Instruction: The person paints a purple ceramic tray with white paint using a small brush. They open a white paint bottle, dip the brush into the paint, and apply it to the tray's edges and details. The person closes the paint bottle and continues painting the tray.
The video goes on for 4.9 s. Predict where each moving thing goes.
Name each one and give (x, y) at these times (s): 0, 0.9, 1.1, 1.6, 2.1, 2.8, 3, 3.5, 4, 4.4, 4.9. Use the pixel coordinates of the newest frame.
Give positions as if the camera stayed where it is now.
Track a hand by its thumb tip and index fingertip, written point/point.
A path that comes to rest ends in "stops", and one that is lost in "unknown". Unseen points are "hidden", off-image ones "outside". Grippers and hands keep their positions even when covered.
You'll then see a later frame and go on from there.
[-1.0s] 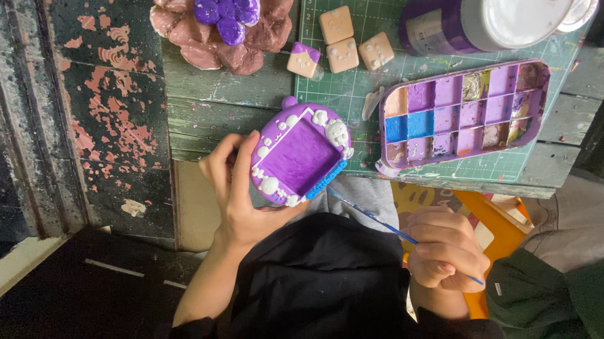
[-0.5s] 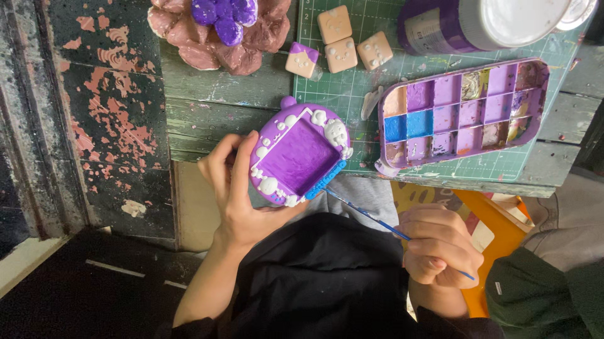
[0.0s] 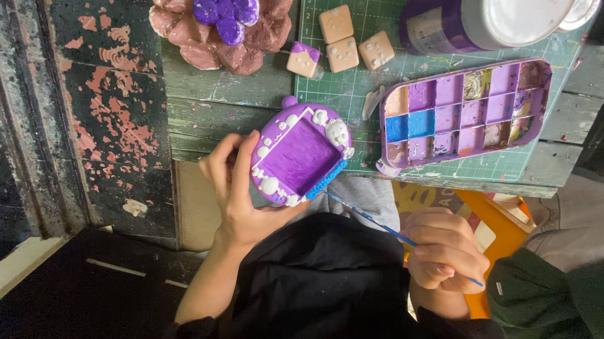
thin blue paintbrush: (404, 238) (400, 236) (403, 236) (406, 234) (406, 233) (401, 231) (408, 231) (403, 228) (406, 231) (406, 232) (413, 227)
right hand: (443, 271)/(421, 244) (440, 271)/(420, 244) (441, 270)/(419, 243) (441, 268)/(418, 242) (443, 267)/(420, 241) (435, 260)/(417, 237) (444, 265)/(422, 242) (440, 259)/(421, 235) (443, 264)/(422, 239) (446, 263)/(423, 241) (450, 260)/(432, 236)

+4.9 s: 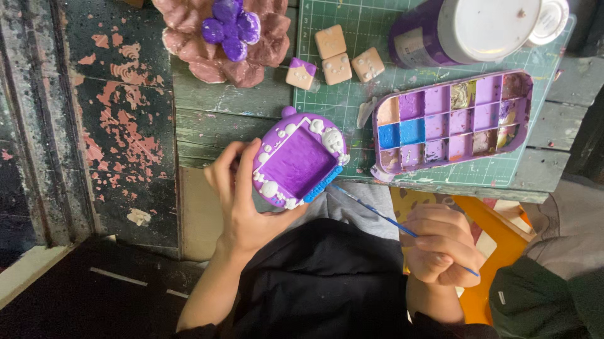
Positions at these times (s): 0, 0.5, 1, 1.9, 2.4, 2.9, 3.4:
purple ceramic tray: (298, 162) (303, 161) (306, 176) (326, 215) (326, 213) (322, 208) (322, 206)
thin blue paintbrush: (404, 229) (405, 226) (437, 239) (458, 287) (460, 287) (458, 284) (448, 285)
left hand: (306, 196)/(256, 144) (313, 195)/(259, 141) (331, 207)/(265, 150) (344, 237)/(267, 202) (349, 235)/(268, 204) (343, 230)/(268, 198) (339, 229)/(267, 195)
right hand: (439, 259)/(423, 237) (443, 259)/(425, 233) (493, 279)/(467, 250) outside/(482, 299) outside/(481, 299) outside/(483, 296) (504, 338)/(472, 293)

